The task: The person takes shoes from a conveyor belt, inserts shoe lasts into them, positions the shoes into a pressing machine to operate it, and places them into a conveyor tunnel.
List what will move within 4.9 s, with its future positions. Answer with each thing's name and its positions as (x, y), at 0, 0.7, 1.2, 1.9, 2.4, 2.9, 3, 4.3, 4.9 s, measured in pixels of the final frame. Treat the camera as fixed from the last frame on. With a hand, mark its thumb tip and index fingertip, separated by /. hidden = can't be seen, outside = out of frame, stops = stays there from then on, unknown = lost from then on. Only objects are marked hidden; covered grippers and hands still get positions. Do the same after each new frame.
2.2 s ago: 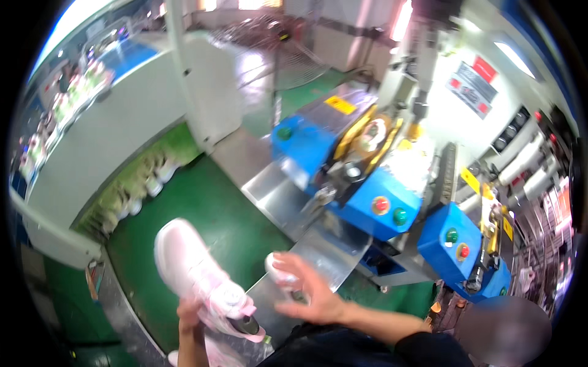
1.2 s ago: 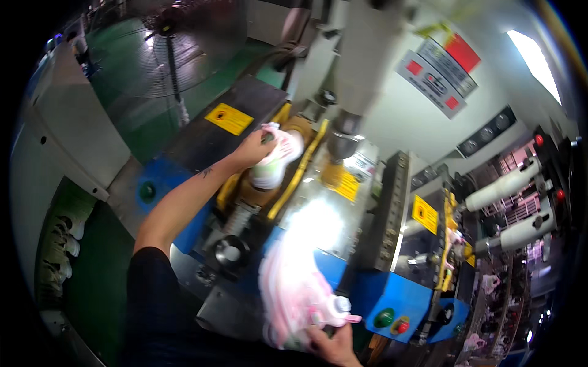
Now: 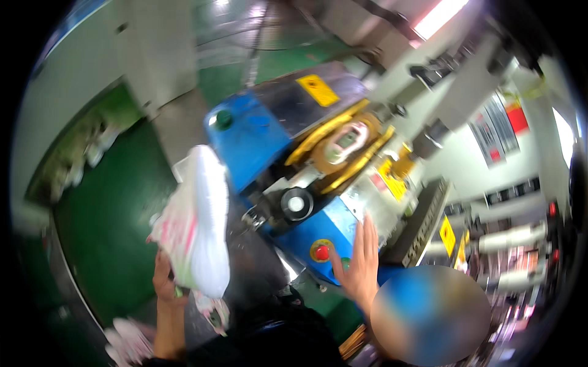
pink and white sneaker: (195, 225) outside (147, 346) outside outside outside outside hidden hidden
pink and white sneaker: (213, 310) (213, 310) (208, 277) outside hidden hidden hidden hidden hidden
pink and white sneaker: hidden hidden hidden hidden hidden hidden hidden (447, 265) (368, 283)
left hand: (159, 254)/(170, 236) outside/(270, 350) (123, 321)/(134, 315) outside outside outside outside (319, 314)/(314, 307) (230, 299)/(229, 293)
right hand: (333, 250)/(358, 222) (286, 351)/(262, 345) (207, 294)/(226, 281) outside unknown

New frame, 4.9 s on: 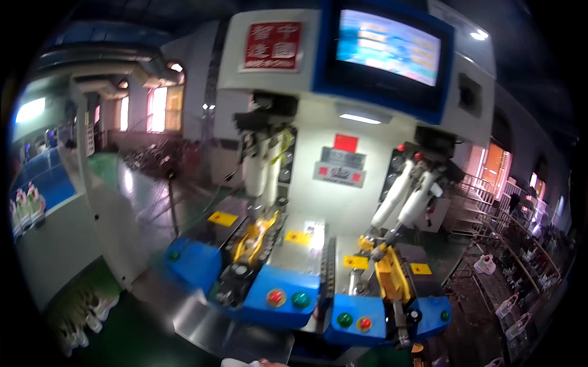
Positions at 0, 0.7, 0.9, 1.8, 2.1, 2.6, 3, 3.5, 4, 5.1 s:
pink and white sneaker: hidden hidden hidden hidden hidden (259, 245) (259, 245) (259, 245) (247, 238) (173, 280)
pink and white sneaker: (328, 328) outside stops
pink and white sneaker: hidden (89, 308) (93, 304) outside outside (219, 329) (214, 326) (275, 339) (266, 309) (254, 250)
left hand: outside outside outside outside outside (243, 346)/(244, 335) (247, 346)/(249, 336) (243, 335)/(232, 328) (243, 251)/(236, 240) (159, 325)/(158, 322)
right hand: outside outside/(133, 359) (111, 302)/(96, 294) outside outside outside/(237, 365) outside/(236, 362) (288, 357)/(288, 350) (276, 337)/(288, 328) (247, 246)/(261, 244)

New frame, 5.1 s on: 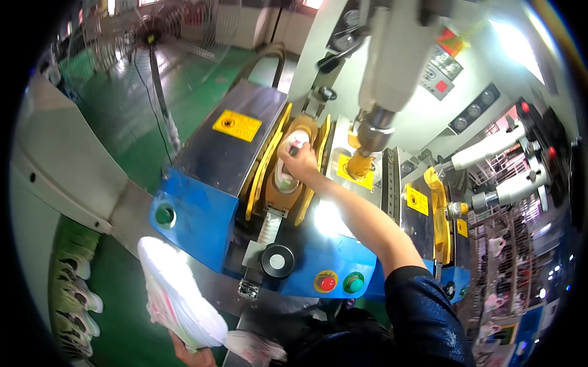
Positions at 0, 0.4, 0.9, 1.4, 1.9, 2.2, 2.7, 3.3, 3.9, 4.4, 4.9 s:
pink and white sneaker: (179, 295) outside outside hidden hidden hidden hidden hidden hidden hidden hidden
pink and white sneaker: (255, 348) (255, 348) (255, 348) (263, 351) outside hidden hidden hidden hidden hidden hidden
pink and white sneaker: (292, 158) (351, 177) stops
pink and white sneaker: (84, 298) (84, 298) (84, 298) (84, 298) (84, 298) (84, 298) (84, 298) (84, 298) (88, 268) outside outside
left hand: (172, 332)/(165, 313) outside/(213, 351) outside outside outside unknown
right hand: (282, 153)/(302, 148) (351, 317)/(359, 290) outside (272, 360)/(287, 340) outside unknown

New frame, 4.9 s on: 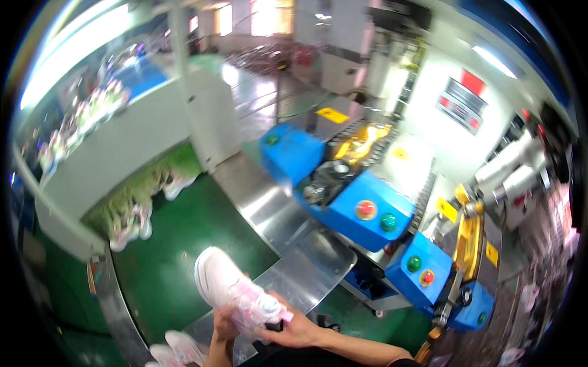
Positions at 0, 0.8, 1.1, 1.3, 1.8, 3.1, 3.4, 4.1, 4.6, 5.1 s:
pink and white sneaker: (376, 143) (376, 143) (376, 143) (376, 143) (376, 143) (376, 143) (376, 143) (346, 134) (254, 217) (291, 243)
pink and white sneaker: (237, 294) (276, 290) (289, 287) (302, 298) (314, 305) (313, 289) (367, 271) (383, 198) (364, 154) (368, 147)
left hand: (235, 306)/(243, 282) (280, 295)/(286, 270) (275, 279)/(298, 268) (287, 277)/(310, 271) (303, 275)/(329, 277) (321, 293)/(315, 270) (325, 228)/(310, 216) (335, 142)/(335, 140) (234, 252)/(236, 252) (306, 277)/(286, 260)
right hand: (259, 330)/(259, 301) (286, 331)/(295, 302) (307, 318)/(316, 270) (328, 303)/(335, 259) (342, 270)/(335, 265) (338, 321)/(336, 292) (384, 291)/(383, 275) (388, 210)/(396, 211) (364, 148)/(372, 151) (389, 226)/(395, 194)

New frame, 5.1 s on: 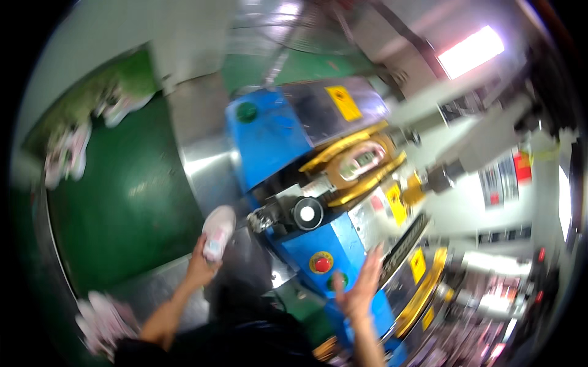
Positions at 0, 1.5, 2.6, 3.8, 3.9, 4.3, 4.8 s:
pink and white sneaker: (217, 234) (139, 306) hidden hidden hidden hidden hidden
pink and white sneaker: (112, 314) (94, 314) hidden hidden hidden hidden hidden
pink and white sneaker: hidden hidden hidden (70, 192) (85, 230) (181, 286) (296, 362)
left hand: (226, 266)/(211, 237) (152, 329)/(155, 324) outside (84, 256)/(78, 250) (83, 258)/(77, 253) (97, 257)/(97, 230) (283, 364)/(288, 344)
right hand: (334, 270)/(360, 244) (107, 329)/(105, 311) unknown

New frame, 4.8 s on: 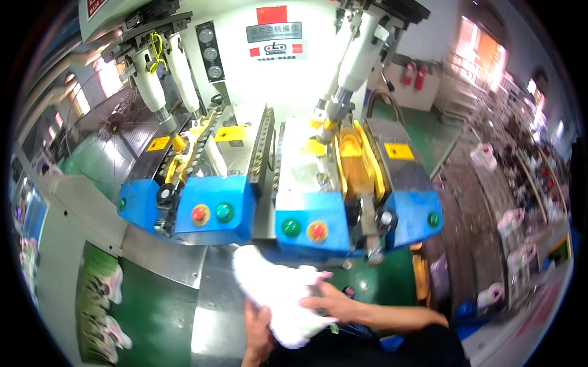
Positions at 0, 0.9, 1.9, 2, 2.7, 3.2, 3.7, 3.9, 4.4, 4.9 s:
pink and white sneaker: hidden (182, 157) (182, 157) (182, 157) (182, 157) (182, 157) (182, 157) (182, 157) (182, 157) (149, 171)
pink and white sneaker: (280, 295) (357, 158) (339, 143) stops
pink and white sneaker: (117, 332) (117, 332) (117, 332) (117, 332) (117, 332) (119, 334) (159, 314) (141, 316) (176, 231) (178, 203)
left hand: (265, 305)/(260, 287) (327, 304)/(325, 302) (295, 294)/(295, 293) (292, 307)/(290, 303) (186, 366)/outside outside (145, 353)/(144, 339) (136, 321)/(140, 301) (174, 184)/(158, 178) (138, 184)/(142, 179)
right hand: (300, 303)/(294, 286) (352, 159)/(354, 154) (253, 236)/(251, 221) (245, 274)/(239, 261) (164, 341)/(155, 337) (120, 335)/(119, 323) (171, 319)/(171, 306) (168, 338)/(147, 303) (193, 253)/(196, 232) (181, 207)/(195, 205)

